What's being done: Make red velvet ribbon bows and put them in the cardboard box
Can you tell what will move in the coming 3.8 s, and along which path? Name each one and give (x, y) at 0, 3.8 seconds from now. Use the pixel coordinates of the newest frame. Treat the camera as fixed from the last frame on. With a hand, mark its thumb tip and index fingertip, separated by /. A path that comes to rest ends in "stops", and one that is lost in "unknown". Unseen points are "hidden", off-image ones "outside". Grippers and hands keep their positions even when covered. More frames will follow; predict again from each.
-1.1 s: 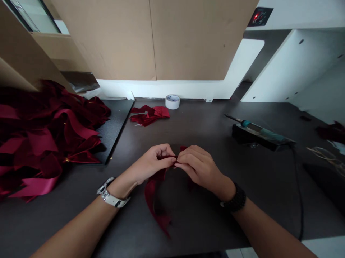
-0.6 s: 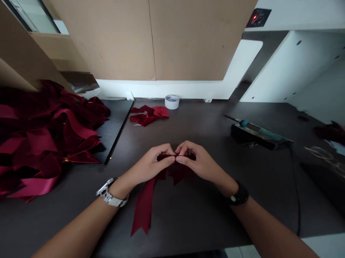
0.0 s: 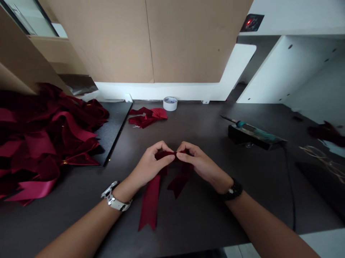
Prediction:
red velvet ribbon bow: (174, 158) (143, 129)
left hand: (176, 155)/(170, 156) (139, 134)/(137, 136)

